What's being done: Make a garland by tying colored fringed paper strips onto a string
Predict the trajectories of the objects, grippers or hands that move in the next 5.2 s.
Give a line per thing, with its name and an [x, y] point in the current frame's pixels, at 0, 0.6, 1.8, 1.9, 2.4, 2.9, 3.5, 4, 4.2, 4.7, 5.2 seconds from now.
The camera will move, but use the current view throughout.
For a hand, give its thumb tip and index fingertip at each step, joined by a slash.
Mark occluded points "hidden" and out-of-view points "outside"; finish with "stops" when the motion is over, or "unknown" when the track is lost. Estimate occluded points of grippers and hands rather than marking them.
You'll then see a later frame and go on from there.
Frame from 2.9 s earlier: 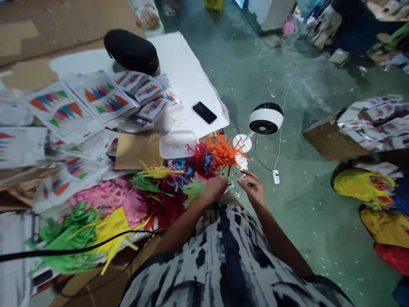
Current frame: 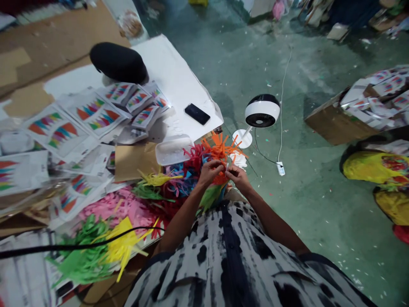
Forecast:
blue fringed paper strip: hidden hidden hidden hidden hidden [182, 174] [208, 163] [201, 168] [205, 165] [204, 163] [217, 166]
left hand: [224, 166]/[225, 167] [220, 164]/[219, 165] [227, 173]/[224, 172] [227, 174]/[225, 174] [201, 153]/[201, 148] [203, 165]/[207, 165] [204, 159]/[210, 156] [221, 160]/[222, 163] [220, 156]/[219, 156] [209, 156]/[206, 155] [219, 158]/[223, 155]
right hand: [224, 172]/[227, 174] [222, 174]/[225, 178] [229, 169]/[229, 172] [233, 168]/[232, 170] [246, 167]/[245, 169] [238, 168]/[237, 171] [238, 167]/[237, 170] [236, 167]/[234, 169] [236, 165]/[235, 166] [247, 158]/[245, 161] [220, 165]/[219, 167]

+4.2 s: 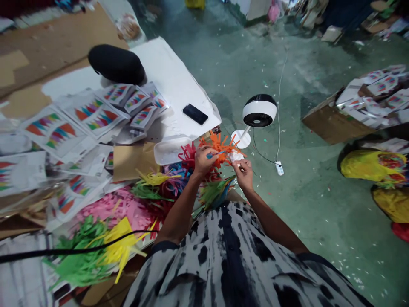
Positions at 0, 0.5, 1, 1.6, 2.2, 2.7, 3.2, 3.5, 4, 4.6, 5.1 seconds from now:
blue fringed paper strip: [203, 164] [202, 162] [215, 164] [216, 171] [217, 172] [215, 172] [215, 171] [216, 169] [212, 168] [215, 172] [216, 173]
left hand: [218, 155]/[217, 155] [207, 155]/[204, 155] [217, 157]/[221, 154] [217, 159]/[218, 160] [218, 161]/[219, 161] [215, 162]/[217, 162] [217, 160]/[215, 161] [220, 162]/[217, 163] [215, 160]/[215, 157] [219, 164]/[217, 163] [219, 164]/[217, 166]
right hand: [234, 163]/[233, 165] [245, 156]/[243, 160] [218, 164]/[217, 166] [219, 167]/[218, 170] [219, 168]/[218, 171] [218, 170]/[216, 171] [217, 169]/[216, 171] [218, 167]/[216, 169] [219, 164]/[219, 168] stops

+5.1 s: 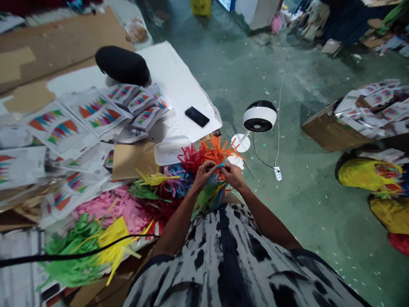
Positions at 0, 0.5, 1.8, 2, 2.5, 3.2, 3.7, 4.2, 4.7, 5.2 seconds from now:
red fringed paper strip: [191, 158] [191, 158] [191, 158] [191, 158] [191, 158] [191, 158] [191, 158] [191, 160] [196, 162] [207, 177]
left hand: [219, 167]/[217, 169] [221, 171]/[219, 172] [225, 173]/[224, 171] [228, 175]/[227, 173] [230, 177]/[228, 176] [224, 174]/[224, 175] [211, 183]/[211, 183] [201, 174]/[203, 176] [200, 157]/[199, 156] [212, 167]/[213, 167]
right hand: [220, 167]/[220, 171] [221, 168]/[222, 171] [229, 163]/[231, 167] [232, 162]/[233, 168] [233, 164]/[236, 169] [236, 163]/[238, 168] [239, 164]/[242, 167] [229, 165]/[232, 168] [226, 167]/[228, 170] [214, 173]/[216, 174]

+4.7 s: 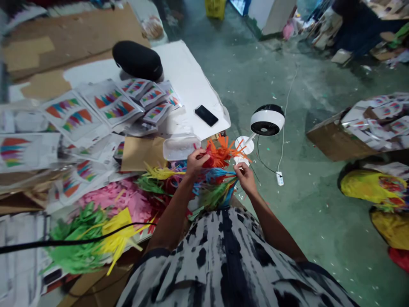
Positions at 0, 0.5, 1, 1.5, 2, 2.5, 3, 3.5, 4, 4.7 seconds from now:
red fringed paper strip: [206, 159] [217, 173] [216, 173] [216, 175] [216, 177] [216, 177] [216, 175] stops
left hand: [209, 155]/[208, 154] [221, 165]/[220, 166] [218, 161]/[216, 166] [209, 157]/[209, 154] [221, 161]/[221, 160] [220, 160]/[221, 159] [220, 161]/[221, 159] [220, 164]/[219, 163] [223, 160]/[223, 165] [224, 163]/[225, 162]
right hand: [235, 167]/[236, 170] [223, 171]/[224, 173] [223, 172]/[224, 174] [224, 174]/[226, 176] [221, 175]/[222, 178] [222, 175]/[222, 177] [222, 174]/[223, 176] [222, 175]/[221, 176] [224, 170]/[225, 172] [224, 170]/[225, 172]

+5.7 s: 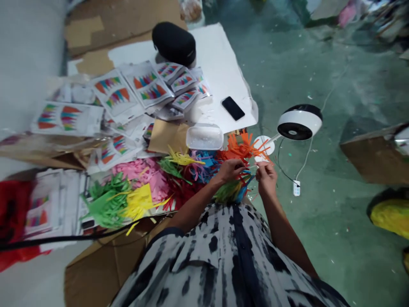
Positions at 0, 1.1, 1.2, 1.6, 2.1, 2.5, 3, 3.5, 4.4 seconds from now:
pink fringed paper strip: [199, 159] [199, 159] [193, 163] [193, 172] [218, 169] [232, 174] [236, 171] [235, 172] [232, 174]
left hand: [246, 168]/[245, 169] [184, 158]/[190, 152] [190, 165]/[196, 163] [204, 166]/[205, 164] [229, 154]/[229, 158] [241, 160]/[239, 162] [240, 162]/[239, 163] [240, 158]/[234, 158] [239, 162]/[236, 163]
right hand: [259, 163]/[257, 166] [259, 164]/[259, 167] [258, 164]/[258, 167] [256, 162]/[256, 167] [240, 168]/[240, 170] stops

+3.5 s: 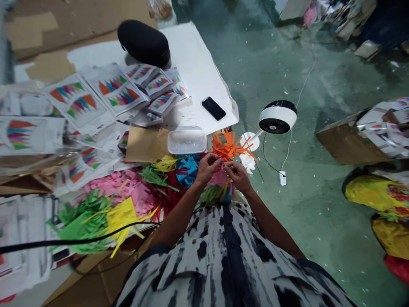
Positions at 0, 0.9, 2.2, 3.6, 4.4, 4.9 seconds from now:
pink fringed paper strip: [219, 175] [216, 177] [215, 177] [219, 172] [211, 178] [204, 175]
left hand: [224, 159]/[219, 159] [223, 163]/[221, 164] [223, 164]/[221, 166] [224, 160]/[223, 162] [226, 173]/[226, 172] [179, 161]/[183, 159]
right hand: [224, 168]/[224, 169] [223, 167]/[225, 172] [222, 167]/[225, 172] [223, 168]/[223, 168] [237, 162]/[240, 166] [237, 163]/[240, 165]

